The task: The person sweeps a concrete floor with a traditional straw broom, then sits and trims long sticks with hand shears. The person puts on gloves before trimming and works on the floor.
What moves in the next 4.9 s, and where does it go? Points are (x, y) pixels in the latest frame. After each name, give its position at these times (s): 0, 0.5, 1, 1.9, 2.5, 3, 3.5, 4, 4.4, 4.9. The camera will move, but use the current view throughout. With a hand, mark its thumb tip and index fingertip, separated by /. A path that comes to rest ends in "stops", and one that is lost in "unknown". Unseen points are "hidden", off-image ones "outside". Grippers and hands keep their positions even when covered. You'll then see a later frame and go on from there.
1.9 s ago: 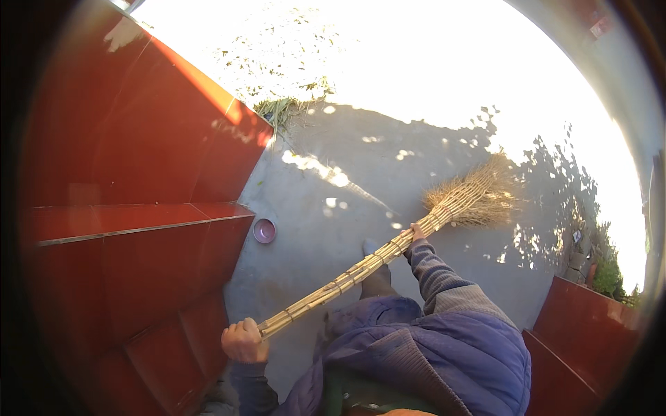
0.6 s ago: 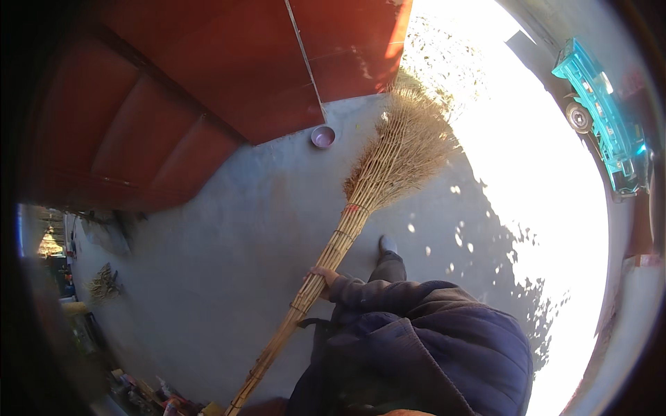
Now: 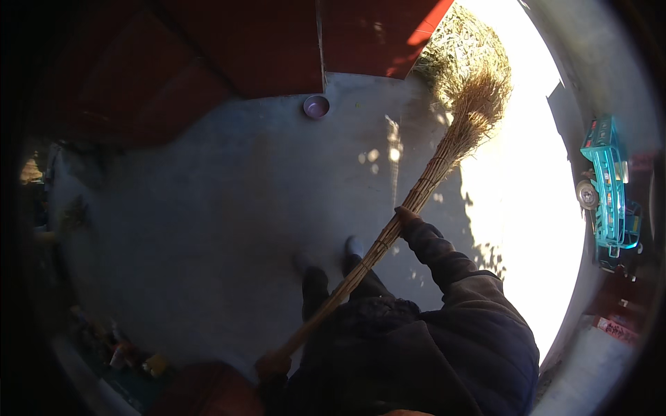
large straw broom: (436, 172) (454, 150) (450, 172) (405, 128) (399, 146) (332, 164) (399, 177) (267, 261) (212, 229) (151, 202)
left hand: (282, 357)/(279, 358) (299, 345)/(294, 343) (268, 339)/(264, 341) (199, 299)/(195, 299) (173, 296)/(158, 285) (171, 361)/(155, 357) (231, 344)/(223, 339) (155, 337)/(151, 337) (128, 295)/(124, 293) (133, 268)/(130, 268)
right hand: (395, 209)/(396, 216) (415, 186)/(414, 192) (404, 210)/(401, 213) (359, 154)/(356, 160) (351, 175)/(345, 184) (297, 202)/(298, 211) (358, 210)/(357, 215) (298, 234)/(294, 243) (261, 203)/(257, 212) (187, 154)/(191, 157)

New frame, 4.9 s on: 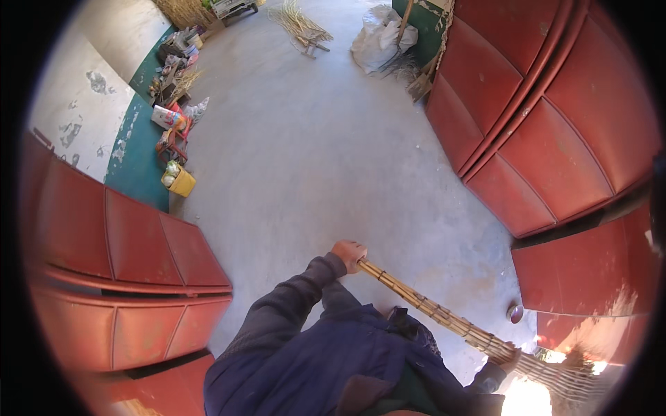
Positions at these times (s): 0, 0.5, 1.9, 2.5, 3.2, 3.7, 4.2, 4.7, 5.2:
large straw broom: (494, 348) (445, 264) outside outside outside outside (238, 28) (213, 51) (196, 57)
left hand: (361, 262)/(360, 257) (302, 157)/(295, 156) (325, 29)/(328, 22) (287, 37)/(279, 32) (234, 91)/(230, 93) (222, 83)/(218, 86) (203, 78)/(198, 81) (169, 64)/(167, 62) (183, 60)/(180, 60)
right hand: (521, 349)/(516, 346) (548, 280)/(556, 244) outside outside outside outside (238, 37)/(238, 39) (217, 67)/(217, 70) (196, 67)/(198, 68)

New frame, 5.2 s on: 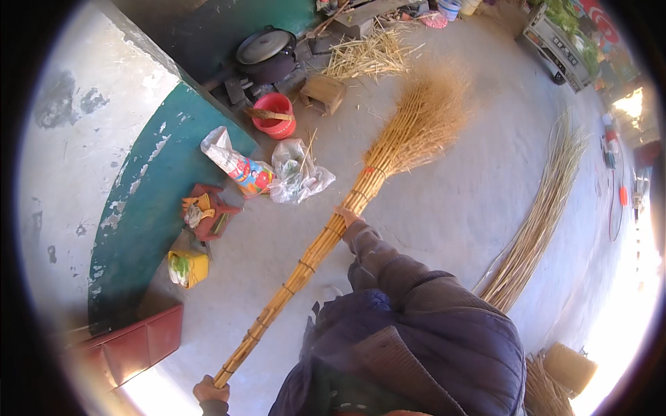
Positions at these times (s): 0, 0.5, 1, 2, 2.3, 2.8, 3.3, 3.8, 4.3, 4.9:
large straw broom: (369, 182) (362, 253) (342, 219) (499, 220) (473, 167) (459, 166) (445, 254) (410, 247) (371, 308) (393, 313)
left hand: (221, 384)/(214, 386) (209, 404)/(201, 404) (216, 395)/(211, 396) (303, 278)/(294, 275) (322, 335)/(316, 339) (352, 373)/(345, 377) (339, 405)/(336, 409) outside outside outside
right hand: (336, 207)/(338, 210) (334, 271)/(336, 273) (312, 242)/(316, 244) (463, 224)/(460, 226) (437, 182)/(434, 186) (434, 193)/(433, 192) (435, 234)/(434, 238) (394, 270)/(395, 273) (365, 322)/(367, 322) (379, 326)/(380, 328)

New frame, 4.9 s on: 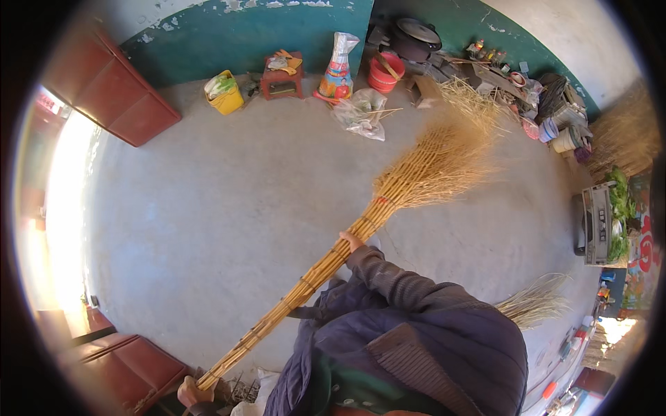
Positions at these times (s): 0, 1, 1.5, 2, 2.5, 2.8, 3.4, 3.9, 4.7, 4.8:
large straw broom: (377, 213) (384, 217) (392, 229) (365, 232) (455, 212) (468, 215) (442, 216) (369, 271) (337, 268) (337, 259)
left hand: (202, 382)/(197, 386) (195, 391)/(187, 393) (235, 399)/(225, 398) (202, 409)/(190, 404) (309, 338)/(299, 336) (285, 330)/(278, 330) (254, 338)/(249, 345) (186, 345)/(183, 350) (95, 367)/(103, 382) (86, 357)/(93, 371)
right hand: (342, 231)/(339, 236) (351, 235)/(347, 240) (358, 250)/(358, 256) (334, 255)/(335, 262) (438, 218)/(437, 220) (448, 225)/(445, 225) (429, 218)/(422, 221) (413, 246)/(398, 253) (382, 236)/(367, 242) (383, 229)/(368, 236)

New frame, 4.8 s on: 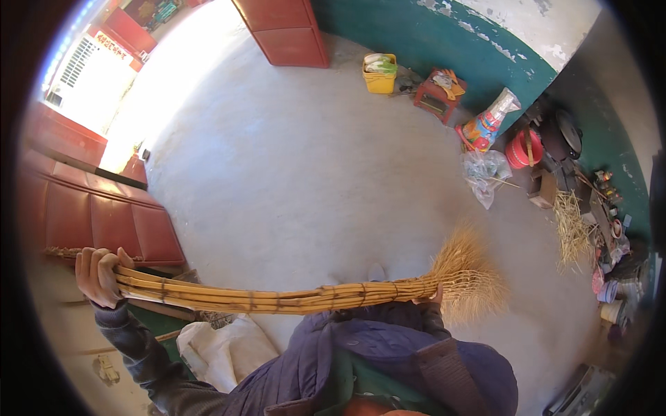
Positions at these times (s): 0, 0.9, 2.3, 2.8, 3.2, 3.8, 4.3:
large straw broom: (401, 290) (500, 144) (429, 12) (419, 14) (424, 15) (423, 20) (423, 20)
left hand: (114, 244)/(114, 261) (270, 174)/(267, 165) outside outside outside outside (354, 106)/(351, 106)
right hand: (443, 284)/(427, 280) (600, 152)/(595, 134) (435, 8)/(444, 9) (424, 3)/(435, 7) outside/(454, 10) (460, 65)/(466, 66) (445, 111)/(451, 111)

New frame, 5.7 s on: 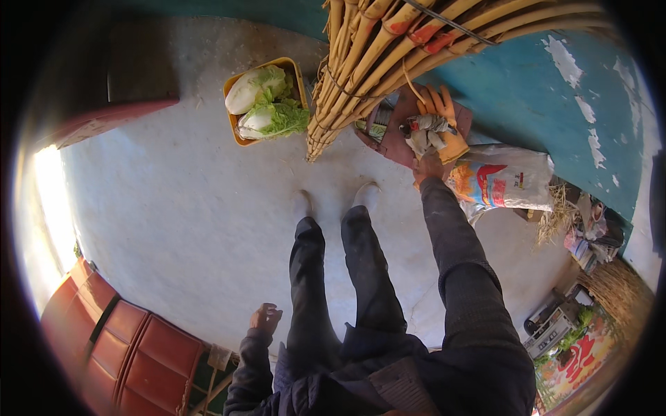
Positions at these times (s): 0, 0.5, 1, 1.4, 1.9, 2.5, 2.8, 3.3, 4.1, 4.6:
wooden-handled hand shears: (420, 144) (450, 211) hidden hidden hidden outside outside outside outside outside
white knit work glove: (430, 129) (437, 166) (464, 315) outside outside outside outside outside outside outside
left hand: (280, 313)/(273, 308) (280, 309)/(272, 303) (382, 338)/(374, 309) outside outside outside outside outside outside outside
right hand: (413, 161)/(430, 151) (427, 193)/(439, 178) (418, 309)/(433, 290) outside outside outside outside outside outside outside

